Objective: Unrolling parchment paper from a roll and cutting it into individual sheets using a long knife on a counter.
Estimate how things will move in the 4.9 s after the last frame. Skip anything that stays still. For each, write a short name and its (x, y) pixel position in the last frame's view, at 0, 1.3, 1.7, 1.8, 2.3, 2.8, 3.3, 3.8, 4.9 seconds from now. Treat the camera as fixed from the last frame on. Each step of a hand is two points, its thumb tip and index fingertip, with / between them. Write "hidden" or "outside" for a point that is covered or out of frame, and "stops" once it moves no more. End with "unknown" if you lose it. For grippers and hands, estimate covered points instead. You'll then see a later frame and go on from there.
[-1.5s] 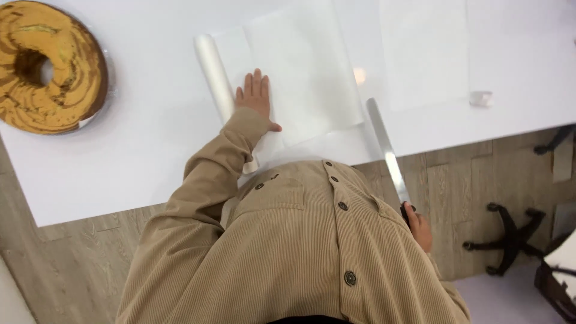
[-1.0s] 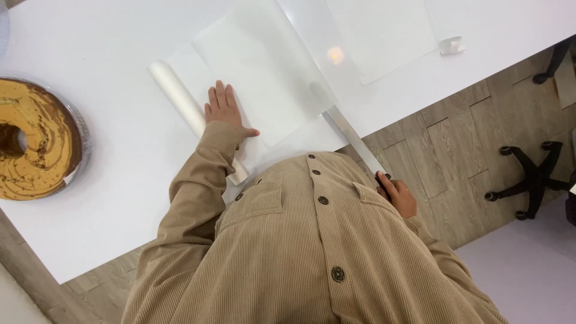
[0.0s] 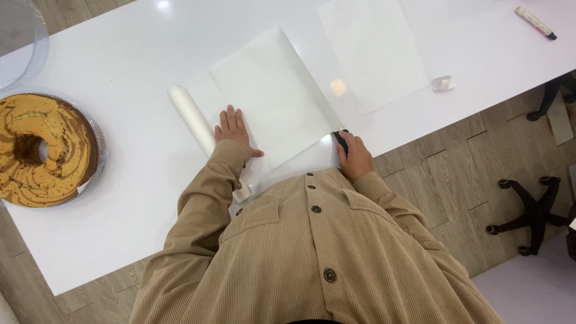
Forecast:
long knife with black handle: (315, 106) (314, 62) (353, 19) (361, 26) (425, 57) (437, 46) (367, 57) (315, 51) (352, 48)
roll of white parchment paper: (208, 141) (208, 141) (208, 141) (208, 141) (220, 138) (228, 139) (217, 134) (197, 150) (195, 130)
cut parchment sheet: hidden (281, 102) (286, 98) (296, 91) (349, 66) (374, 53) stops
left hand: (262, 157)/(238, 113) (261, 158)/(242, 112) (274, 153)/(251, 108) (293, 144)/(268, 102) (354, 117)/(335, 73) (372, 94)/(353, 62) (253, 149)/(218, 129) (212, 168)/(179, 155) (245, 148)/(229, 120)
right hand: (338, 145)/(341, 135) (344, 111)/(346, 100) (366, 79)/(371, 66) (376, 92)/(382, 79) (430, 110)/(434, 101) (438, 108)/(442, 99) (367, 127)/(373, 118) (306, 132)/(323, 130) (329, 114)/(356, 112)

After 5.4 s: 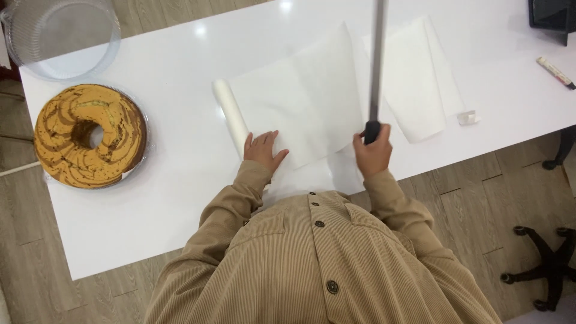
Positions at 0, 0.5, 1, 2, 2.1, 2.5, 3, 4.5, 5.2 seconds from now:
long knife with black handle: (376, 67) (263, 112) (289, 123) (294, 124) (296, 115) (335, 83) (321, 73) (284, 90) (281, 89)
roll of white parchment paper: (239, 133) (238, 133) (235, 132) (217, 134) (220, 134) (230, 130) (234, 130) (240, 126) (231, 128)
left hand: (287, 149)/(276, 132) (297, 133)/(275, 118) (264, 151)/(251, 135) (250, 130)/(228, 126) (254, 123)/(237, 125) (266, 128)/(248, 114) (280, 137)/(256, 95) (289, 128)/(287, 108) (268, 127)/(237, 108)
right hand: (358, 137)/(372, 131) (310, 170)/(319, 161) (315, 166)/(326, 164) (323, 174)/(332, 171) (324, 170)/(333, 167) (337, 156)/(346, 144) (330, 140)/(343, 134) (318, 152)/(323, 139) (313, 150)/(321, 141)

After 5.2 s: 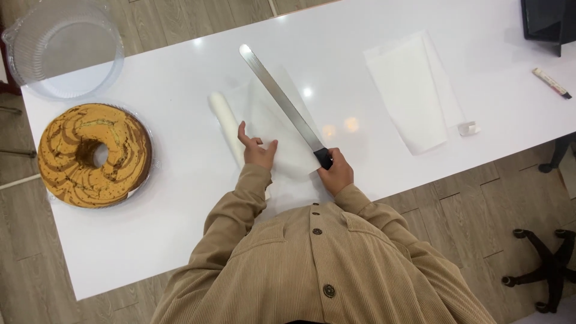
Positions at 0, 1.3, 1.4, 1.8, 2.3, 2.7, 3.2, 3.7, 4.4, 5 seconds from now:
long knife with black handle: (285, 105) (260, 125) (261, 128) (270, 114) (263, 118) (327, 141) (357, 213) (323, 175) (303, 142) (319, 145)
roll of white parchment paper: (236, 144) (203, 157) stops
left hand: (274, 143)/(242, 125) (252, 155)/(234, 147) (258, 140)/(240, 144) (226, 126)/(198, 110) (258, 175)/(240, 144) (252, 183)/(239, 146) (252, 183)/(240, 145) (253, 183)/(240, 144) (252, 182)/(239, 143) (254, 185)/(244, 144)
right hand: (318, 165)/(326, 156) (307, 181)/(307, 169) (308, 182)/(308, 170) (307, 178)/(309, 168) (300, 179)/(303, 168) (350, 194)/(360, 187) (395, 254)/(405, 246) (357, 220)/(365, 210) (320, 185)/(332, 183) (336, 193)/(348, 189)

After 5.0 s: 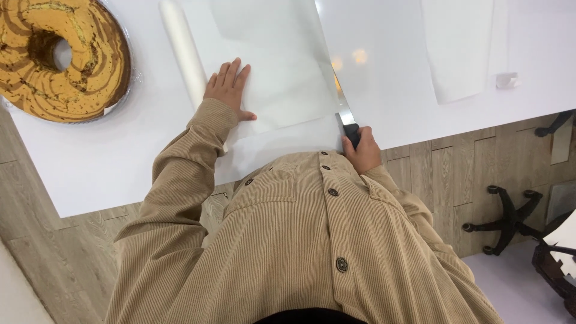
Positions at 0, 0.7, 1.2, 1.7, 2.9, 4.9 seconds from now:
long knife with black handle: (335, 79) (370, 10) (378, 6) outside (383, 20) (544, 11)
roll of white parchment paper: (191, 72) (191, 72) (191, 72) (191, 72) (191, 72) (325, 71)
cut parchment sheet: hidden (279, 60) (328, 67) (391, 46) (462, 29) (462, 29)
left hand: (255, 119)/(247, 66) (254, 121)/(250, 69) (323, 128)/(311, 80) (386, 110)/(376, 69) (317, 109)/(298, 73) (135, 194)/(111, 212)
right hand: (345, 138)/(358, 135) (365, 64)/(378, 63) (366, 91)/(382, 81) (420, 78)/(432, 63) (384, 102)/(392, 102) (456, 83)/(470, 82)

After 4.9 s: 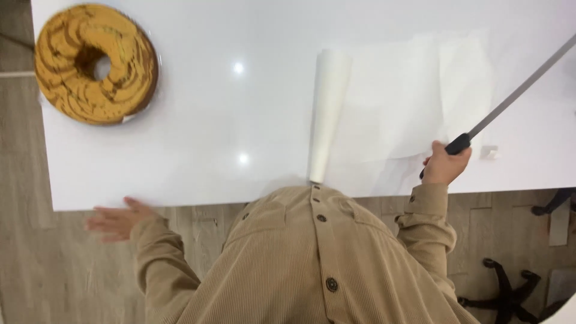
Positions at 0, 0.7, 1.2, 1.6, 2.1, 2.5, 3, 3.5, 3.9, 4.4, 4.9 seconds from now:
long knife with black handle: (513, 95) (504, 71) (495, 70) (537, 100) (532, 102) (497, 73) (349, 84) (338, 74) (332, 89) (336, 83) (390, 149)
roll of white parchment paper: (326, 115) (329, 119) (329, 119) (312, 121) (251, 136) (270, 183) (270, 183) (270, 183) (227, 120) (198, 120) (198, 120)
left hand: (131, 194)/(104, 207) (222, 133)/(206, 115) (312, 138)/(312, 115) (334, 137)/(329, 130) (269, 134)/(278, 124) (307, 147)/(310, 121) (344, 85)/(325, 83) (313, 90)/(290, 62) (308, 116)/(306, 88) (295, 133)/(290, 102) (295, 141)/(289, 99)
right hand: (440, 143)/(452, 144) (421, 144)/(432, 145) (416, 146)/(426, 147) (435, 162)/(447, 166) (437, 158)/(448, 161) (412, 152)/(428, 155) (342, 165)/(354, 163) (339, 149)/(351, 148) (332, 154)/(347, 153) (334, 157)/(347, 160) (380, 212)/(392, 217)

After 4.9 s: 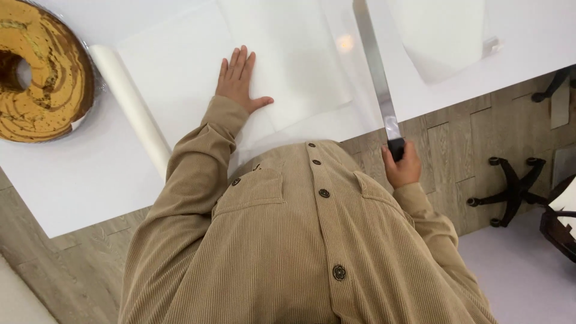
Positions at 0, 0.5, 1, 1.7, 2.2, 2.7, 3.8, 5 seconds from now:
long knife with black handle: (379, 79) (354, 139) (329, 71) (337, 66) (345, 59) outside outside outside
cut parchment sheet: hidden hidden hidden hidden (288, 53) (291, 57) outside (436, 1)
left hand: (273, 101)/(252, 54) (272, 103)/(251, 55) (273, 102)/(252, 55) (271, 104)/(251, 57) (270, 104)/(252, 57) (272, 106)/(251, 58) (384, 26)/(378, 9) (372, 54)/(368, 22)
right hand: (382, 151)/(395, 152) (388, 203)/(402, 201) (347, 137)/(361, 129) (350, 122)/(364, 120) (359, 116)/(373, 112) (356, 56)/(371, 50) (488, 78)/(488, 81) (475, 77)/(476, 87)

